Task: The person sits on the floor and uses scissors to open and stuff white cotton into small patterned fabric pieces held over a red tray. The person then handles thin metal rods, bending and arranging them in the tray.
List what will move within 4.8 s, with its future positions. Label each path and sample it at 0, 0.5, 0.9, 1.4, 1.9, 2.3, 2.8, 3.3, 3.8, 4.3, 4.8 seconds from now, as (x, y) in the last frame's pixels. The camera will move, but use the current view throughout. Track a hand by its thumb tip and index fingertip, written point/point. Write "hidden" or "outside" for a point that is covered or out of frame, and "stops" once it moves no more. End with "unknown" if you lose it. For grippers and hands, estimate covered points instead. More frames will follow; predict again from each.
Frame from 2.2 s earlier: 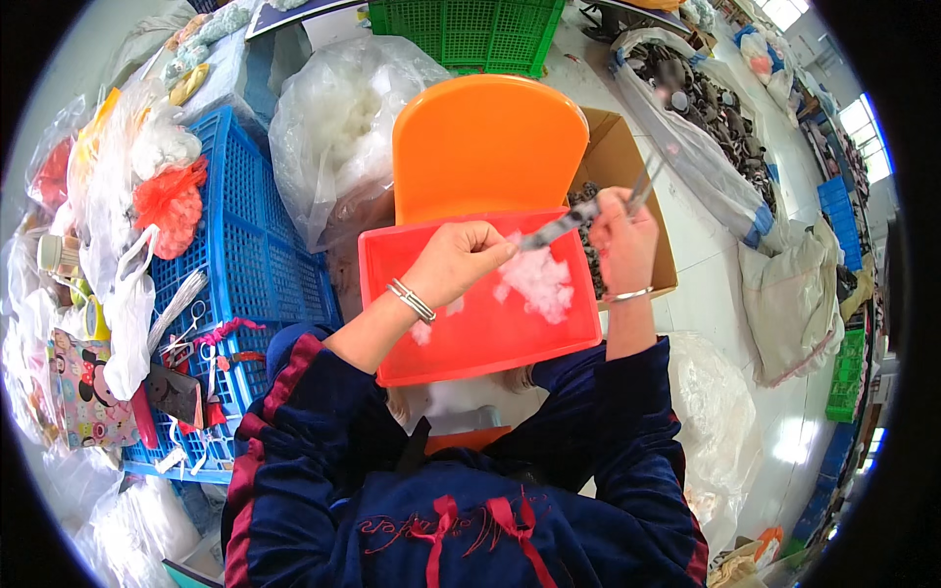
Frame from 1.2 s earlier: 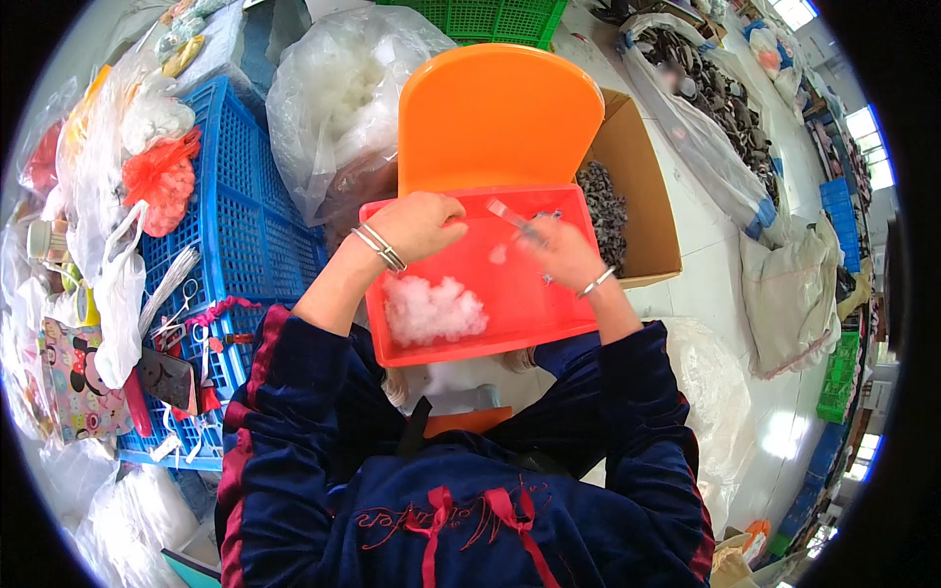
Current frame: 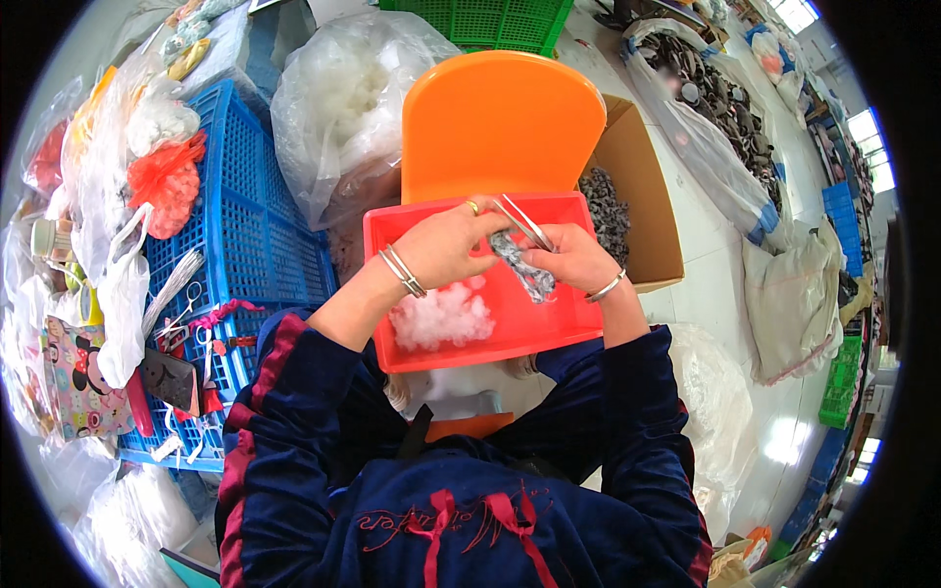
metal tweezers: (526, 223) (558, 200) (554, 191) (548, 197) (519, 221) (521, 222) (521, 223) (522, 226) (521, 225) (522, 228) (519, 235)
grey patterned fabric tube: (520, 265) (547, 255) (484, 178) (487, 190) (458, 169) (462, 169) (463, 169) (475, 167) (472, 169) (467, 173) (476, 187)
left hand: (492, 261)/(507, 223) (514, 267)/(512, 253) (501, 209)/(514, 210) (504, 221)/(510, 221) (479, 193)/(484, 194) (480, 196)/(488, 197) (481, 206)/(484, 211) (476, 204)/(478, 211) (477, 209)/(480, 210) (483, 213)/(483, 218) (492, 213)/(484, 227)
right hand: (526, 259)/(521, 255) (547, 233)/(535, 227) (545, 216)/(524, 222) (523, 228)/(518, 227) (538, 240)/(540, 237) (541, 238)/(546, 239) (545, 239)/(551, 240) (547, 244)/(554, 242) (548, 243)/(556, 243) (547, 244)/(557, 245) (539, 248)/(549, 249)

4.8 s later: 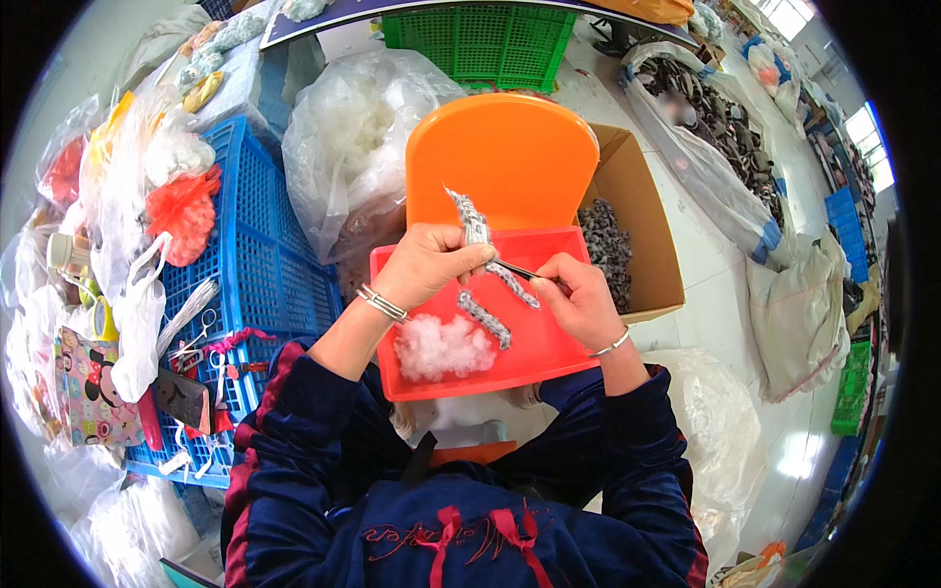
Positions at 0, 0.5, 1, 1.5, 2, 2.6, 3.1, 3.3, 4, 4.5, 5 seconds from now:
metal tweezers: (516, 270) (499, 259) (489, 253) (492, 257) (487, 251) (488, 248) (488, 262) (489, 263) (491, 265) (498, 252) (481, 301)
grey patterned fabric tube: (475, 226) (464, 212) (457, 207) (460, 200) (456, 202) (454, 193) (458, 213) (457, 213) (458, 207) (458, 196) (398, 176)
left hand: (489, 251)/(482, 264) (485, 232)/(493, 244) (461, 217)/(487, 227) (481, 221)/(487, 250) (457, 209)/(485, 234) (464, 197)/(495, 212) (467, 215)/(486, 243) (469, 218)/(488, 243) (474, 225)/(489, 245) (485, 220)/(486, 234) (426, 189)/(428, 202)
right hand: (536, 283)/(545, 284) (511, 274)/(513, 282) (502, 274)/(505, 280) (492, 262)/(493, 272) (493, 268)/(496, 277) (501, 266)/(502, 272) (489, 272)/(490, 285) (489, 274)/(489, 287) (491, 276)/(492, 286) (509, 272)/(510, 278) (501, 313)/(507, 310)

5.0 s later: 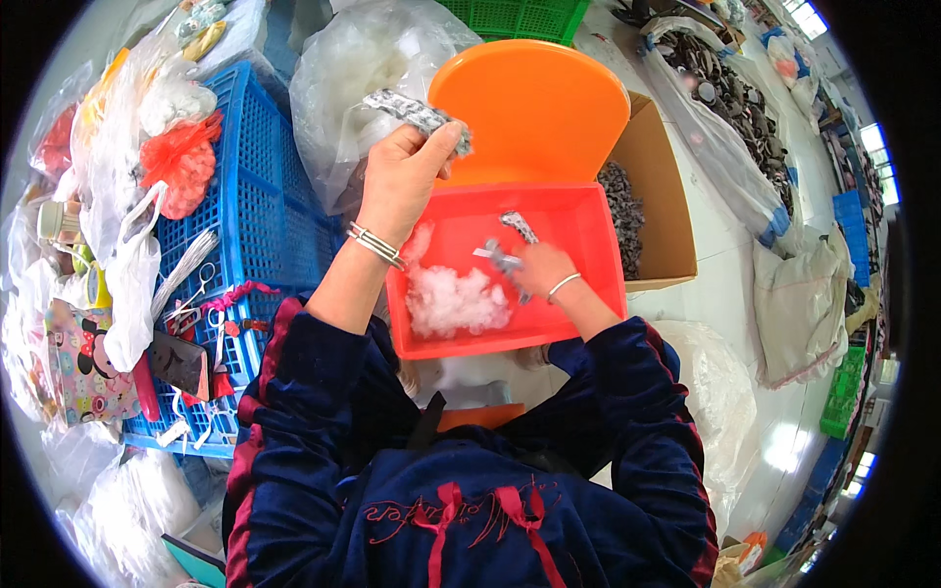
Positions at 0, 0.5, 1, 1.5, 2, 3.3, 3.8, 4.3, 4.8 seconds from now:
metal tweezers: (496, 256) (466, 298) (549, 218) (559, 202) (571, 191) (527, 260) (508, 249) (487, 261) hidden
grey patterned fabric tube: (421, 118) (427, 118) (515, 205) (520, 254) (471, 225) (441, 245) (390, 195) (380, 201) (403, 235)
grey patterned fabric tube: (506, 268) (534, 257) stops
clump of white cotton: (456, 301) (448, 304) (544, 256) (546, 244) (560, 236) (500, 284) (485, 249) (457, 260) (475, 283)
left hand: (452, 132)/(452, 147) (461, 135)/(463, 150) (515, 254)/(512, 255) (519, 264)/(515, 252) (490, 256)/(486, 264) (468, 288)/(462, 283) (432, 220)/(438, 229) (424, 230)/(433, 234) (433, 260)/(445, 265)
right hand: (517, 270)/(522, 267) (483, 313)/(481, 298) (540, 247)/(536, 227) (539, 245)/(538, 202) (555, 226)/(548, 214) (535, 272)/(532, 253) (530, 268)/(541, 264) (499, 273)/(511, 271) (465, 294)/(471, 303)

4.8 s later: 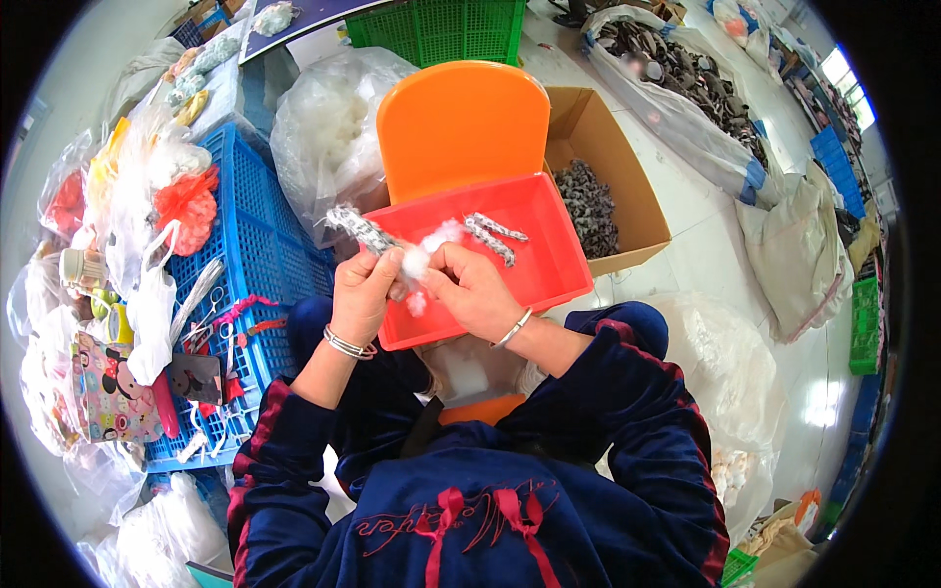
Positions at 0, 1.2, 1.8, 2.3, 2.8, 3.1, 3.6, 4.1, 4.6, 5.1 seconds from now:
metal tweezers: hidden hidden hidden (509, 163) (541, 132) (577, 130) (554, 130) (564, 141) (542, 154) (547, 151)
grey patterned fabric tube: (368, 235) (441, 165) (438, 169) (473, 196) (476, 190) (504, 188) (506, 186) (518, 189) (522, 175) (516, 179)
clump of white cotton: (422, 256) (471, 190) (458, 190) hidden hidden hidden hidden hidden hidden hidden
left hand: (394, 251)/(406, 256) (443, 168)/(460, 183) (431, 159)/(452, 175) (476, 202)/(479, 225) (463, 199)/(451, 230) (457, 185)/(473, 206) (484, 212)/(475, 242) (495, 213)/(503, 217) (485, 212)/(482, 220) (486, 224)/(479, 236)
right hand: (424, 274)/(432, 282) (472, 200)/(476, 207) (464, 196)/(466, 207) (484, 185)/(478, 184) (513, 159)/(512, 165) (545, 145)/(541, 153) (519, 164)/(522, 175) (531, 164)/(530, 173) (505, 181)/(509, 193) (509, 180)/(514, 190)

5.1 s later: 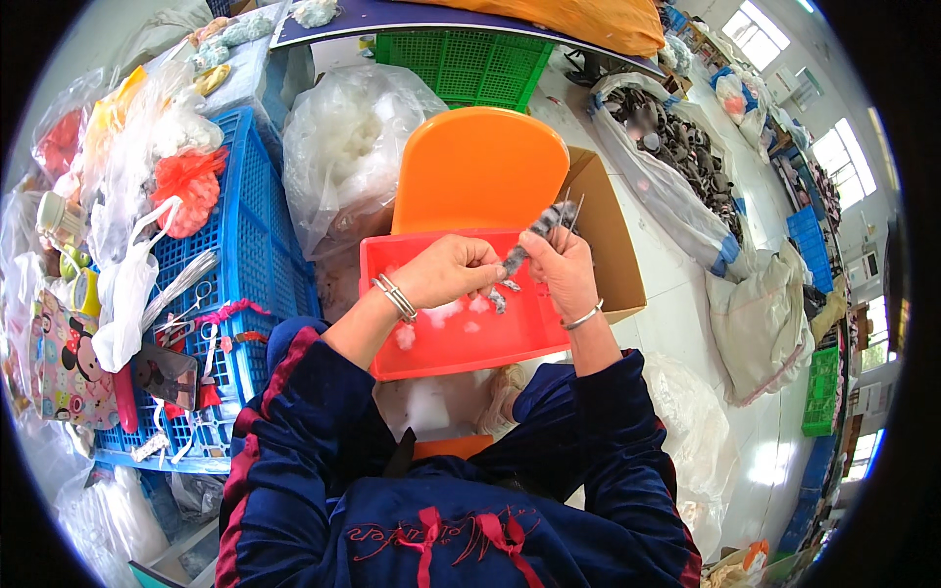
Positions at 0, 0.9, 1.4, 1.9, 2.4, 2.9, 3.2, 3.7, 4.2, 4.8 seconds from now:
metal tweezers: (570, 215) (675, 210) (492, 281) (493, 284) (551, 222) (552, 217) (556, 217) (513, 230) (517, 249) (516, 253)
grey patterned fabric tube: (537, 235) (610, 223) hidden hidden hidden hidden hidden hidden hidden hidden
grey patterned fabric tube: (496, 298) (496, 298) (483, 287) (477, 297) (502, 248) (474, 223) (474, 223) (446, 218) (452, 200) (462, 198)
left hand: (502, 273)/(491, 283) (492, 259)/(489, 264) (468, 234)/(464, 242) (464, 246)/(457, 247) (470, 280)/(461, 274) (489, 226)/(495, 235) (488, 229)/(495, 231) (490, 235)/(490, 238) (483, 240)/(480, 245) (483, 240)/(482, 243)
right hand: (530, 235)/(532, 245) (642, 208)/(638, 211) (499, 304)/(509, 297) (502, 304)/(512, 300) (530, 248)/(531, 249) (532, 244)/(526, 233) (536, 243)/(522, 231) (525, 245)/(520, 250) (534, 265)/(533, 260) (538, 269)/(540, 265)

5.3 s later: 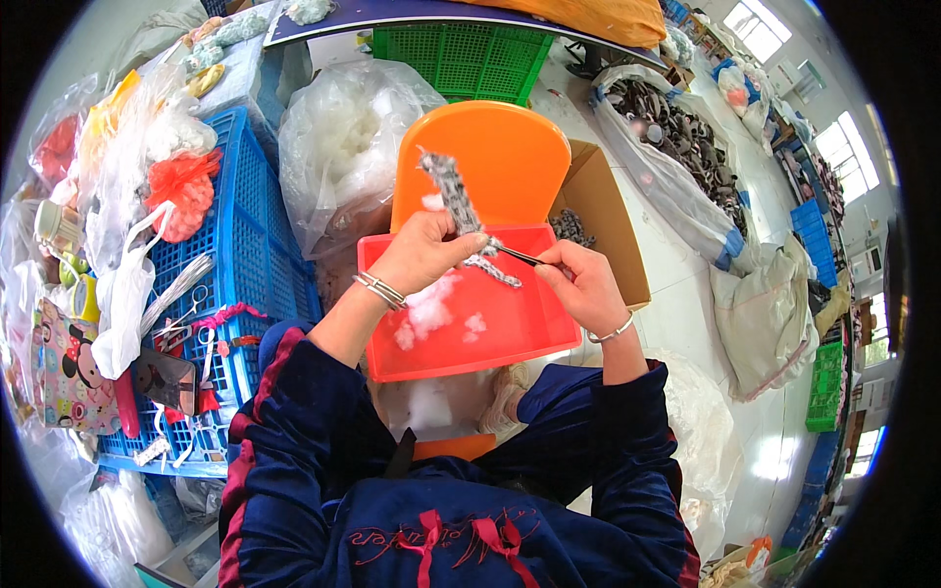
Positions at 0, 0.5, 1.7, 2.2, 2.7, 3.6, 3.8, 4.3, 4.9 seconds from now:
metal tweezers: (516, 254) (520, 259) (507, 245) (508, 252) (498, 243) (486, 231) (493, 229) (480, 217) (408, 292)
grey patterned fabric tube: (454, 197) (465, 203) (451, 187) (459, 211) (466, 197) (458, 176) (459, 161) (425, 158) (365, 131)
left hand: (482, 241)/(476, 250) (492, 242)/(486, 254) (470, 228)/(478, 226) (476, 230)/(475, 241) (480, 217)/(487, 230) (469, 200)/(485, 212) (485, 211)/(494, 221) (449, 186)/(447, 204) (400, 149)/(399, 174)
right hand: (542, 272)/(546, 268) (538, 274)/(541, 271) (527, 261)/(531, 260) (526, 267)/(532, 263) (503, 260)/(504, 261) (492, 247)/(490, 249) (497, 239)/(495, 240) (491, 239)/(488, 240) (426, 296)/(436, 290)

